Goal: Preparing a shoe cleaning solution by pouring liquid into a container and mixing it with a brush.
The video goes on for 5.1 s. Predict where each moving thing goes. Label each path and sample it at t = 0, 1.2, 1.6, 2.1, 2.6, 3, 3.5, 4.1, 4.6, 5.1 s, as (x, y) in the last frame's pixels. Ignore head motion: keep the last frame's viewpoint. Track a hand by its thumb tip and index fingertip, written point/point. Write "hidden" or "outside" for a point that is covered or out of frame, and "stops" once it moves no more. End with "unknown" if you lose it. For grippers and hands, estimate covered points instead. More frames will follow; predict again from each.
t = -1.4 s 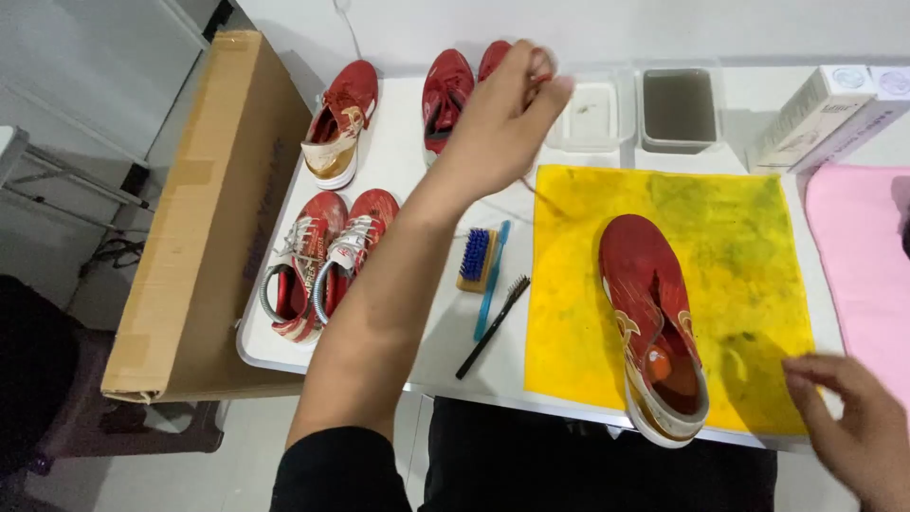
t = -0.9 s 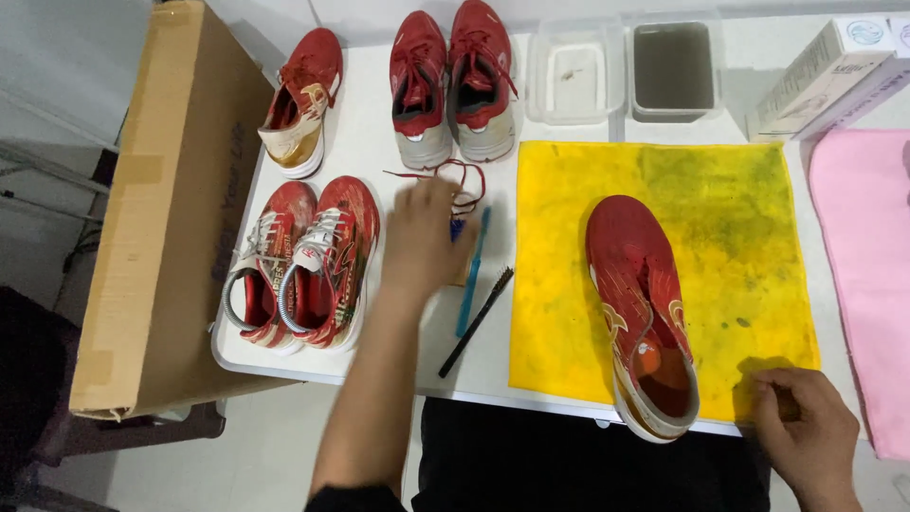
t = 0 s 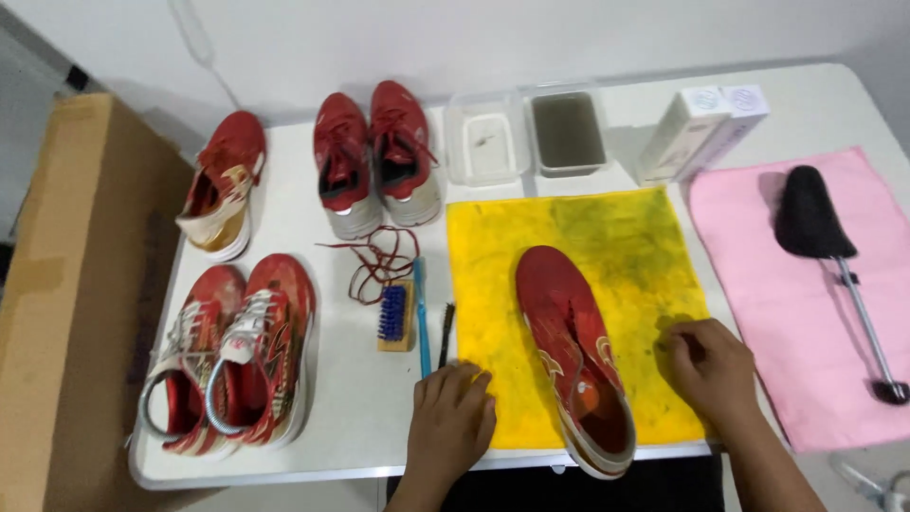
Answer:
white shoe cleaner box: (680, 135) (642, 138) (613, 224) (551, 381) (556, 409) (571, 428) (574, 505) (584, 509) (515, 434) (457, 388)
unlaced red and gold shoe: (574, 358) (574, 358) (574, 358) (574, 358) (574, 358) (574, 358) (574, 358) (574, 358) (570, 357) (643, 321)
left hand: (492, 402)/(486, 376) (486, 403)/(480, 371) (497, 396)/(484, 367) (525, 402)/(510, 361) (525, 511)/(542, 361) (536, 509)/(562, 385) outside/(574, 449) outside/(575, 453) (527, 490)/(500, 401) (501, 419)/(457, 367)
right hand: (677, 341)/(671, 333) (659, 144)/(669, 81) (613, 244)/(628, 194) (603, 392)/(593, 354) (618, 368)/(591, 346) (630, 384)/(599, 348) (623, 508)/(592, 452) outside/(595, 473) (603, 389)/(607, 364) (698, 344)/(697, 327)

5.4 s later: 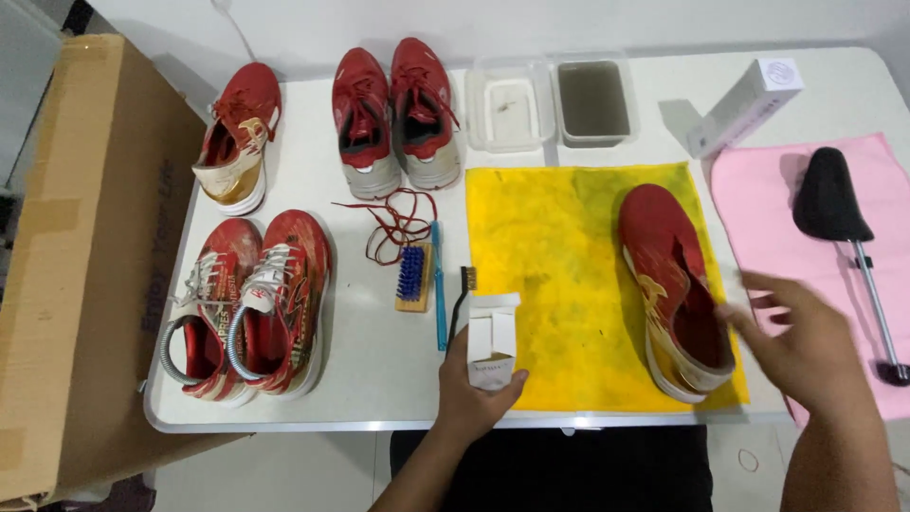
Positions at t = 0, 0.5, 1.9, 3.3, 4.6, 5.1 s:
white shoe cleaner box: (492, 341) (498, 342) (486, 346) (641, 411) (345, 274) (344, 272)
clear shallow plastic container: (509, 107) (507, 105) (547, 226) (553, 293) stops
left hand: (527, 375)/(490, 321) (529, 371)/(494, 319) (523, 370)/(483, 324) (590, 389)/(612, 365) (371, 324)/(335, 303) (396, 363)/(388, 343)
right hand: (723, 314)/(739, 277) (528, 148)/(521, 126) (581, 292)/(574, 290) (669, 410)/(649, 369) unknown

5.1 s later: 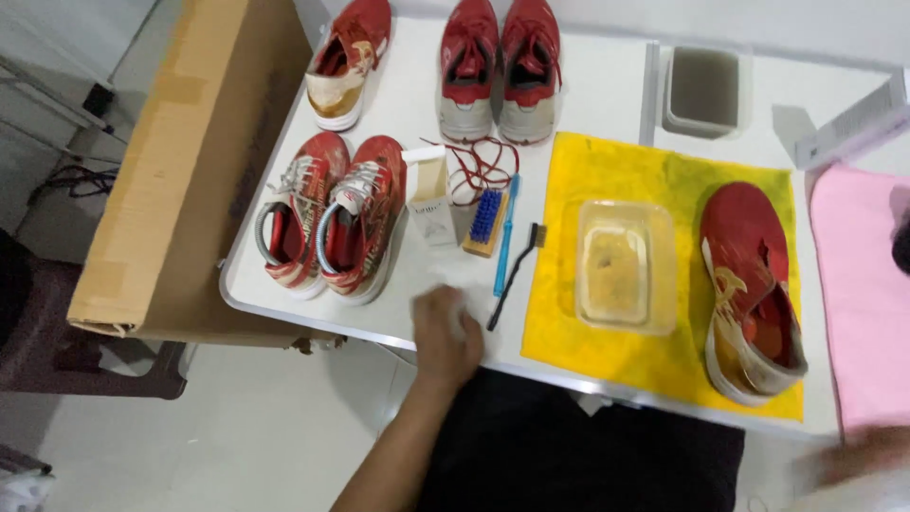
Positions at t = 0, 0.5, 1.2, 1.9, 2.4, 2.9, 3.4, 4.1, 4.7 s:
white shoe cleaner bottle: hidden hidden (627, 383) (614, 395) (620, 408) (592, 369) (599, 272) (636, 240) (645, 252)
left hand: (461, 312)/(461, 289) (576, 398)/(592, 391) (635, 419)/(627, 398) (621, 419)/(626, 386) (618, 429)/(620, 400) (592, 395)/(590, 359) (590, 293)/(599, 255) (620, 219)/(633, 217) (619, 231)/(652, 224)

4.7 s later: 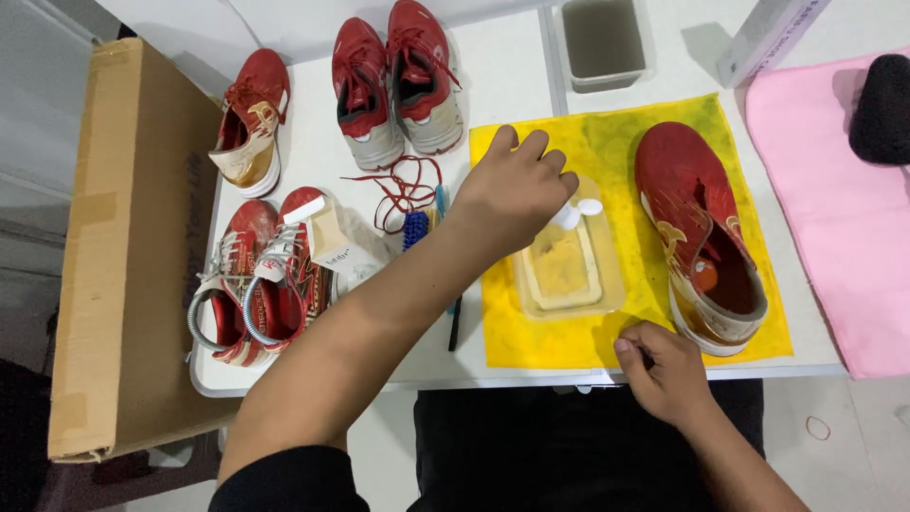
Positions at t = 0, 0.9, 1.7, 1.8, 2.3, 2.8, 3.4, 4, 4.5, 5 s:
white shoe cleaner bottle: (559, 213) (554, 245) (525, 207) (531, 228) (578, 214) (556, 185) (556, 268) (544, 194) (581, 266) (538, 205)
left hand: (526, 200)/(557, 183) (527, 231)/(541, 223) (498, 204)/(520, 185) (510, 216)/(520, 209) (564, 184)/(567, 197) (524, 177)/(538, 169) (520, 267)/(546, 247) (523, 202)/(540, 172) (540, 261)/(566, 245) (510, 207)/(532, 183)

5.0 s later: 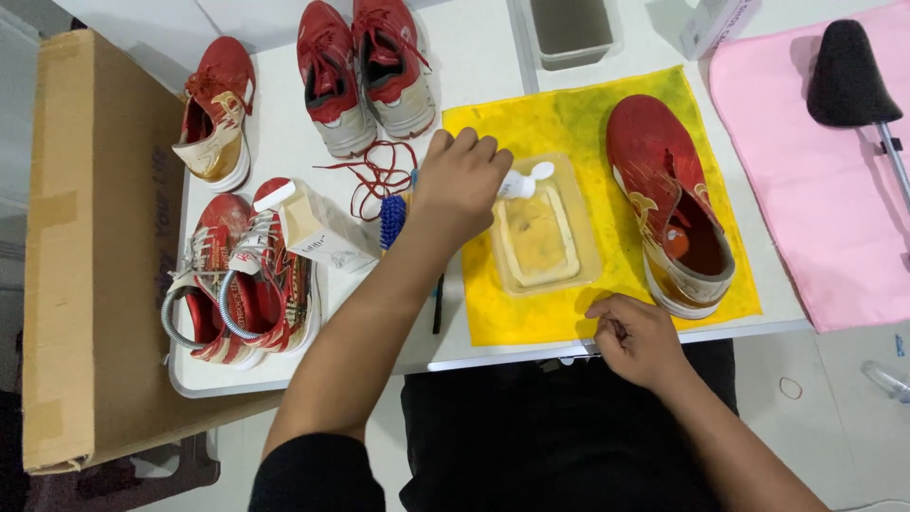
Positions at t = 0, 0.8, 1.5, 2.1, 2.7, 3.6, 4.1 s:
white shoe cleaner bottle: (510, 183) (527, 169) (496, 214) (457, 257) (436, 295) (491, 329) (551, 351)
left hand: (483, 187)/(503, 162) (502, 156)/(514, 152) (483, 239)/(479, 199) (479, 276)/(428, 223) (451, 306)/(415, 260) (499, 352)/(439, 287) (354, 219)/(252, 229)
right hand: (603, 317)/(591, 313) (601, 314)/(587, 321) (600, 315)/(586, 321) (597, 319)/(586, 323) (596, 318)/(583, 323) (557, 360)/(565, 307) (553, 376)/(545, 318)

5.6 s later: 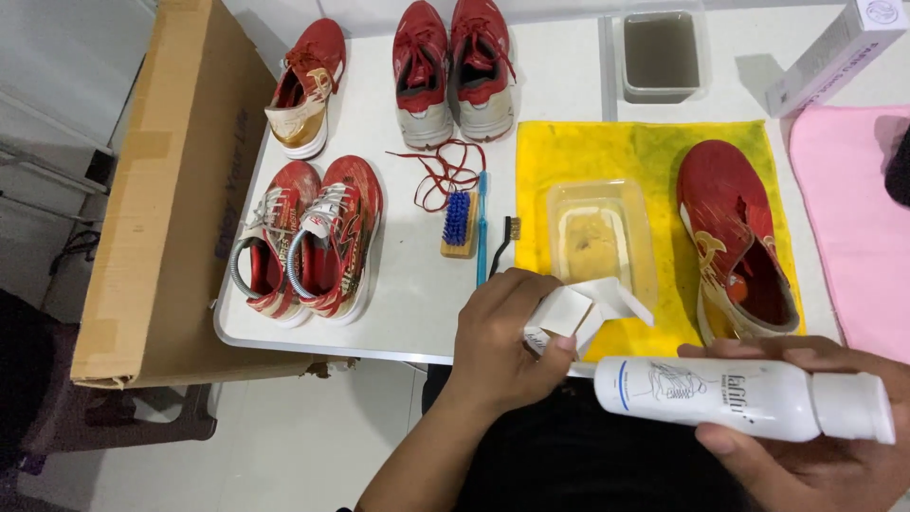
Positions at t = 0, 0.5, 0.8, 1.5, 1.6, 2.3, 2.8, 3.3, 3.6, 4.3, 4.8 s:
white shoe cleaner box: (569, 320) (580, 337) (584, 327) (613, 414) (610, 420) (624, 443) (620, 441) (622, 436) (619, 434) (882, 65) (778, 28)
white shoe cleaner bottle: (739, 398) (680, 338) (675, 366) hidden hidden hidden hidden hidden hidden hidden hidden
left hand: (576, 331)/(561, 288) (559, 318)/(565, 303) (569, 322)/(559, 293) (606, 390)/(616, 362) (613, 400)/(621, 375) (634, 379)/(649, 370) (623, 363)/(648, 364) (620, 374)/(648, 362) (623, 398)/(644, 370) (486, 311)/(488, 284) (478, 308)/(478, 291)
right hand: (695, 427)/(780, 358) (651, 373)/(741, 334) (660, 400)/(716, 355) (642, 380)/(645, 370) (642, 393)/(641, 380) (661, 400)/(657, 391) (652, 401)/(652, 390) (651, 407)/(650, 385) (645, 418)/(640, 387) (887, 70)/outside (822, 13)/outside

